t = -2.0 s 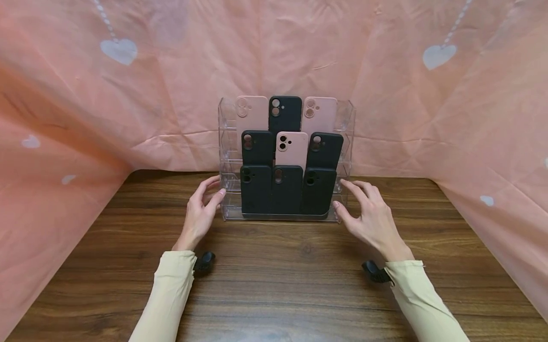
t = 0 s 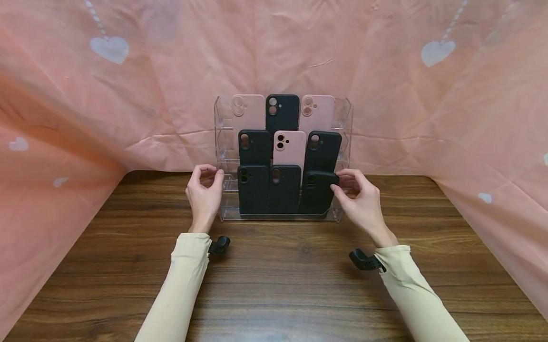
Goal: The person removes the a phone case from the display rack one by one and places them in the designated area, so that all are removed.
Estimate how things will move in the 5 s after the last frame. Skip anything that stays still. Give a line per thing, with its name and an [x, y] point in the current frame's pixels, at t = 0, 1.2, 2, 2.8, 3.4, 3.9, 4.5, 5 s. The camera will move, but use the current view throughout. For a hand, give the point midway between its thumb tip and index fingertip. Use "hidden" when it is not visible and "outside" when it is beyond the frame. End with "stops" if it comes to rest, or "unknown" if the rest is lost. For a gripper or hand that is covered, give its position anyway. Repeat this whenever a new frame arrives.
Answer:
black phone case: [318, 193] [322, 187] [305, 215] [291, 237] [285, 244] [279, 249] [273, 251] [268, 251]
right hand: [340, 180] [348, 178] [329, 200] [309, 216] [300, 221] [294, 227] [289, 228] [284, 228]

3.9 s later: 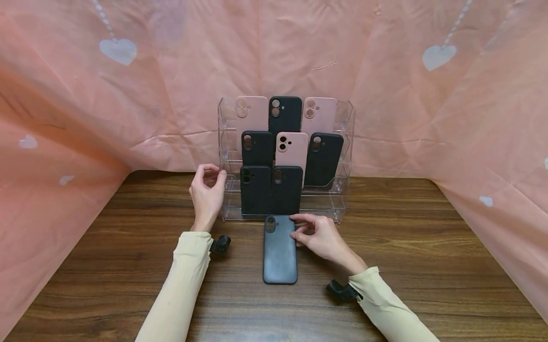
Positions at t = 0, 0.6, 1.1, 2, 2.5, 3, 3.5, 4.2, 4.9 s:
black phone case: [280, 249] [274, 251] [269, 250] [267, 252] stops
right hand: [295, 227] [290, 229] [285, 229] [282, 231] [281, 230] [295, 209] [307, 184] [302, 177] [303, 183]

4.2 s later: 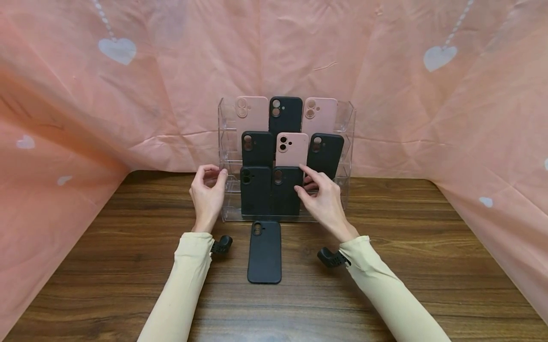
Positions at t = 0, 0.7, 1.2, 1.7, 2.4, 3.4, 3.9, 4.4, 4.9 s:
black phone case: [287, 191] [288, 195] [290, 192] [293, 190] [296, 216] [298, 244] [297, 251] [297, 252] [291, 253]
right hand: [303, 177] [303, 183] [308, 179] [312, 174] [313, 195] [308, 223] [306, 231] [306, 232] [302, 232]

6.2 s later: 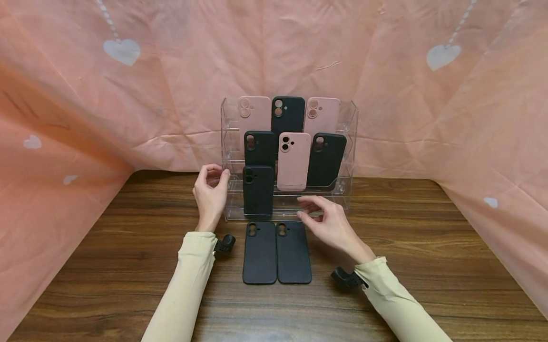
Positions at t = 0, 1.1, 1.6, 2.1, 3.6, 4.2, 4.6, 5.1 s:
black phone case: [259, 190] [259, 190] [259, 190] [259, 193] [276, 192] [289, 210] [298, 219] [307, 227]
right hand: [303, 208] [284, 182] [277, 176] [276, 181] [297, 174] [305, 187] [312, 195] [321, 204]

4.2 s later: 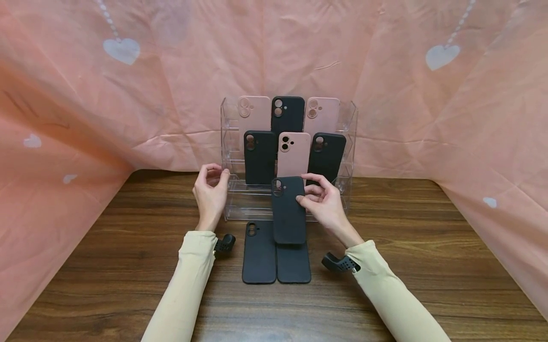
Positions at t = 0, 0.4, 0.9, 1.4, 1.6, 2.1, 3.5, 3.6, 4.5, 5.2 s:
black phone case: [289, 210] [297, 218] [307, 227] [320, 237] [324, 240] [328, 246] [324, 253] stops
right hand: [305, 187] [312, 195] [320, 204] [330, 213] [333, 216] [338, 222] [335, 233] [335, 233] [341, 223] [356, 188]

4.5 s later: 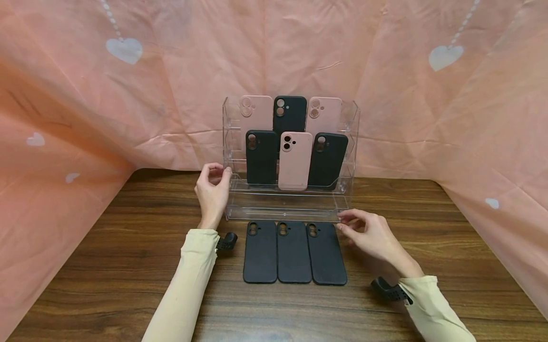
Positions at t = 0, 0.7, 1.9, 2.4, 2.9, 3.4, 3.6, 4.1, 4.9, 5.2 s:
black phone case: [328, 159] [328, 159] [328, 159] [328, 159] [329, 163] [329, 163] [330, 161] [335, 155] [338, 170] [345, 186]
right hand: [343, 223] [358, 188] [353, 144] [348, 142] [351, 150] [351, 151] [353, 148] [360, 141] [361, 147] [365, 158]

